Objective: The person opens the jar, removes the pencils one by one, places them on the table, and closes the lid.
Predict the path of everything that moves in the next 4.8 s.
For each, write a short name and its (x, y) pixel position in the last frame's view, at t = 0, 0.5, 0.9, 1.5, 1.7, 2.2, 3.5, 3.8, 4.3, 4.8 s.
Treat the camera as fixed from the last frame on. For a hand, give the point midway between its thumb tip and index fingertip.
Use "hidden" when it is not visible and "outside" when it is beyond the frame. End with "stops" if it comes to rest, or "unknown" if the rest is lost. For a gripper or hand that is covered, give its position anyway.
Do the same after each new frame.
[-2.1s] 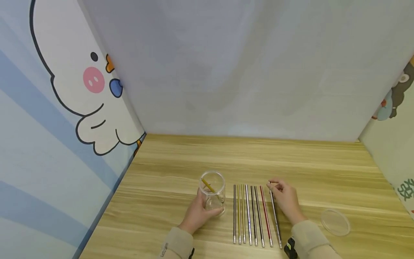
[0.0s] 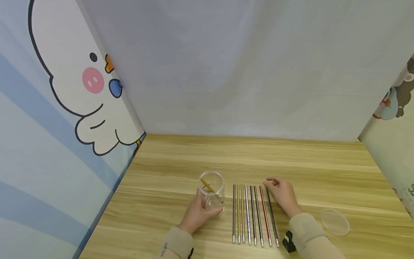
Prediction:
dark gray pencil: (272, 217) (264, 204) stops
yellow pencil: (211, 189) (211, 189) (211, 189) (211, 189) (211, 189) (211, 189) (210, 190) (212, 192) (211, 184) (216, 169)
right hand: (259, 177) (250, 171) (240, 170) (221, 172) (214, 174) (204, 176) (199, 179) (202, 176) (209, 166) (226, 154)

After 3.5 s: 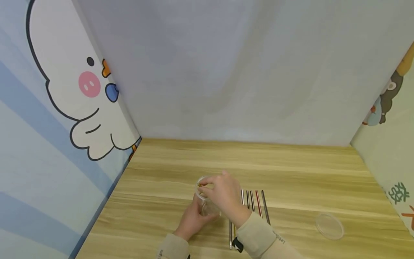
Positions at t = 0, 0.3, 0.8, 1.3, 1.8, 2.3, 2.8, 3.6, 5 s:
yellow pencil: (206, 194) (208, 197) (208, 189) (214, 173) (233, 167) (252, 174) (264, 188) (276, 201) (274, 221)
right hand: (196, 183) (199, 180) (207, 169) (224, 158) (247, 150) (262, 152) (266, 157) (265, 168) (261, 188)

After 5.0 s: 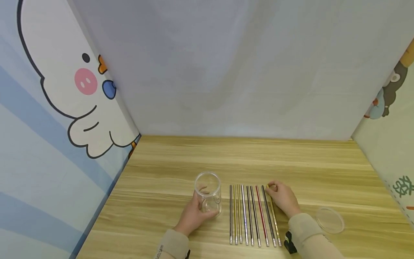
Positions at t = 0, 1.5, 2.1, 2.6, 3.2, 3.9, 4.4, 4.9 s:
right hand: (261, 184) (278, 189) (297, 196) (315, 202) (321, 207) (323, 212) (320, 214) (317, 210)

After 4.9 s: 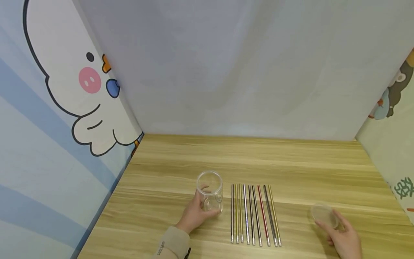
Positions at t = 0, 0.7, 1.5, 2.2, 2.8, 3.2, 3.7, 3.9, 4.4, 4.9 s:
translucent round jar lid: (325, 217) (320, 206) (307, 197) (294, 191) (278, 189) (266, 186) (250, 181) (242, 181) (224, 181) (211, 181)
right hand: (317, 210) (312, 199) (299, 191) (286, 186) (272, 184) (260, 182) (244, 178) (237, 178) (220, 177) (209, 177)

